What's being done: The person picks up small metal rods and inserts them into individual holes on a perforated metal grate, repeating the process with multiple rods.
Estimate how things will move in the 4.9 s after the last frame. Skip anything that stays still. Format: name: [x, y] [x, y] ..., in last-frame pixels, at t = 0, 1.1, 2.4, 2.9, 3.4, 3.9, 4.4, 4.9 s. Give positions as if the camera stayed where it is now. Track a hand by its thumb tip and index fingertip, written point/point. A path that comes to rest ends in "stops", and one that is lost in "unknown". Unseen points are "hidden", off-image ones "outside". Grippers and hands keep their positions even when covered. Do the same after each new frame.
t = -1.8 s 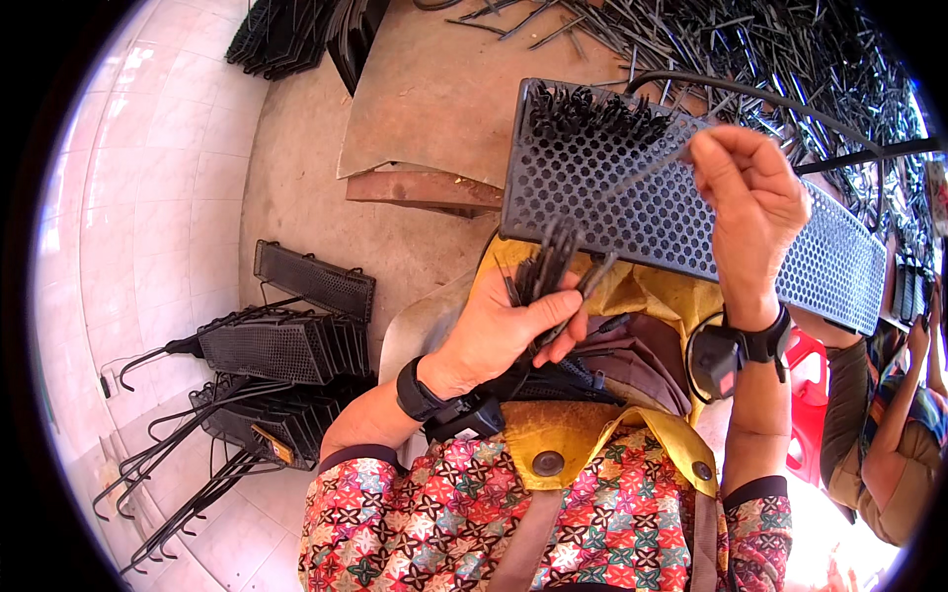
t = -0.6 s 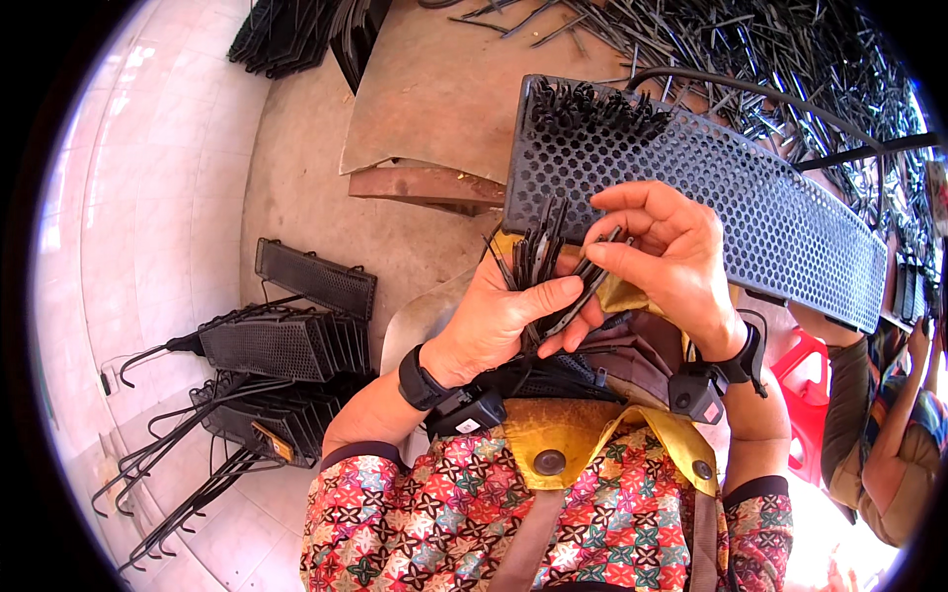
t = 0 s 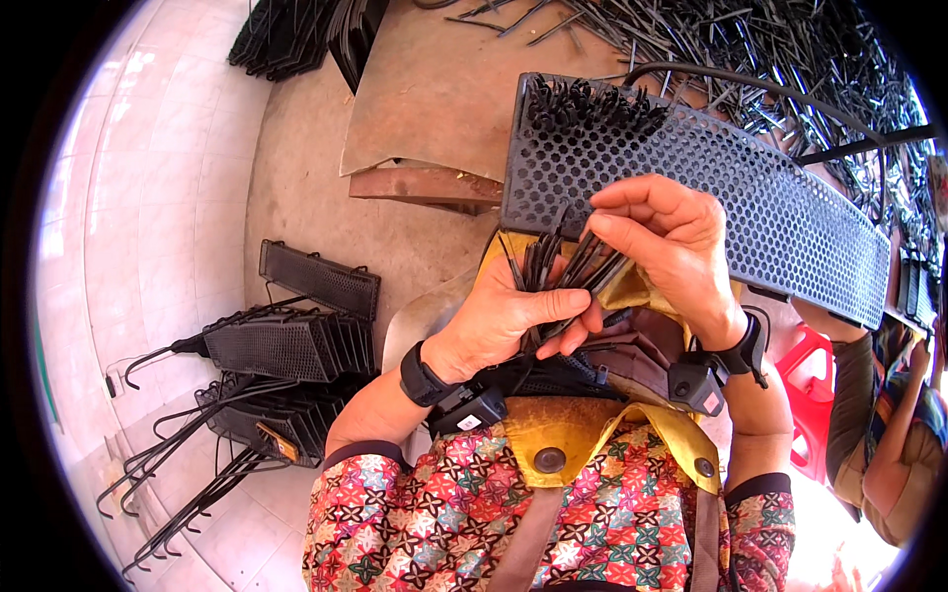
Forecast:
bundle of thin black metal rods: [554, 278] [550, 283] [513, 252] [533, 264] [539, 266] [552, 286] [546, 288] [539, 264]
thin black metal rod: hidden hidden [608, 280] [634, 113] [613, 107] hidden hidden hidden
left hand: [585, 291]/[593, 285] [587, 285]/[604, 283] [537, 253]/[551, 248] [556, 262]/[568, 251] [562, 263]/[574, 259] [586, 291]/[597, 287] [561, 258]/[590, 265] [543, 237]/[575, 223]
right hand: [598, 223]/[592, 206] [611, 282]/[619, 252] [670, 255]/[677, 237] [669, 114]/[680, 97] [640, 133]/[626, 107] [584, 243]/[577, 220] [623, 269]/[626, 267] [592, 331]/[592, 299]

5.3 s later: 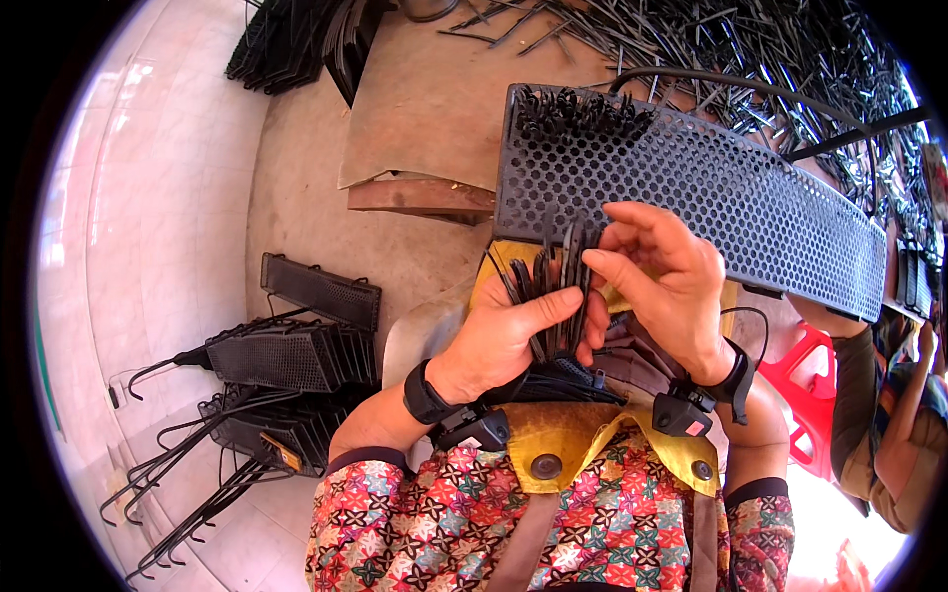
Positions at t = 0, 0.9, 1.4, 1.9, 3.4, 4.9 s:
bundle of thin black metal rods: [551, 286] [534, 278] [539, 287] [537, 283] [528, 285] [528, 283]
thin black metal rod: [587, 274] [592, 120] hidden hidden hidden hidden
thin black metal rod: hidden hidden [576, 263] [635, 124] hidden hidden
left hand: [571, 286]/[592, 278] [553, 272]/[568, 261] [572, 288]/[579, 277] [562, 283]/[565, 270] [550, 263]/[571, 265] [542, 257]/[574, 246]
right hand: [595, 261]/[608, 224] [617, 146]/[603, 111] [602, 219]/[598, 220] [671, 107]/[680, 98] [648, 121]/[666, 108] [563, 108]/[561, 89]

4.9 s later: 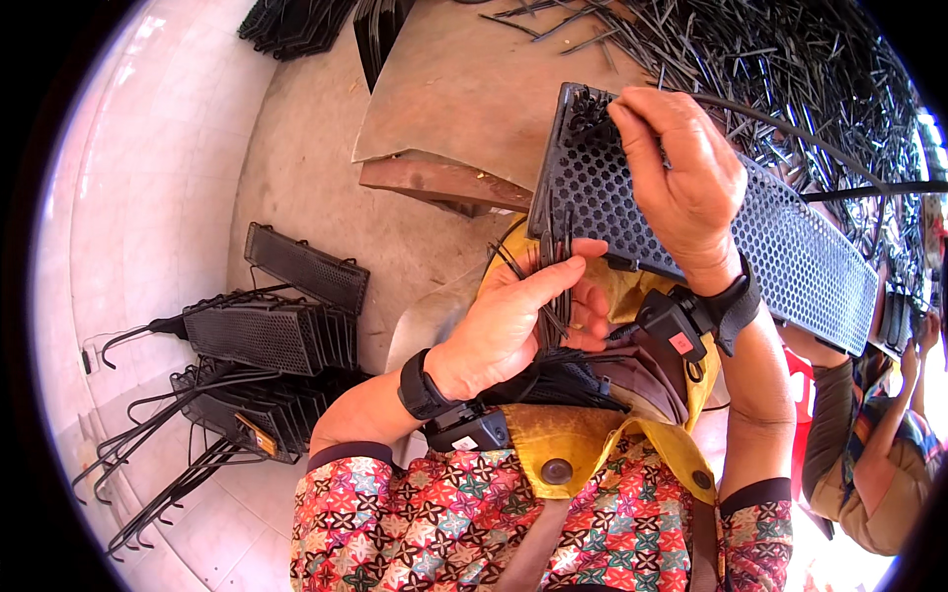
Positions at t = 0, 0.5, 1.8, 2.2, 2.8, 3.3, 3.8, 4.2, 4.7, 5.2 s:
thin black metal rod: hidden hidden hidden hidden hidden hidden [570, 273] [648, 167] [628, 137] hidden
left hand: [572, 259]/[600, 251] [572, 255]/[605, 267] [576, 261]/[607, 271] [573, 259]/[607, 268] [559, 249]/[585, 261] [575, 263]/[600, 269] [578, 268]/[607, 272] [572, 257]/[606, 268] [580, 261]/[613, 272] [588, 268]/[617, 280]
right hand: [621, 114]/[629, 96] [586, 143]/[592, 131] [603, 136]/[597, 124] [592, 158]/[615, 147] [657, 123]/[673, 109] [651, 139]/[644, 108] [597, 232]/[598, 177] [687, 152]/[701, 132] [660, 152]/[658, 126] [618, 162]/[617, 144]

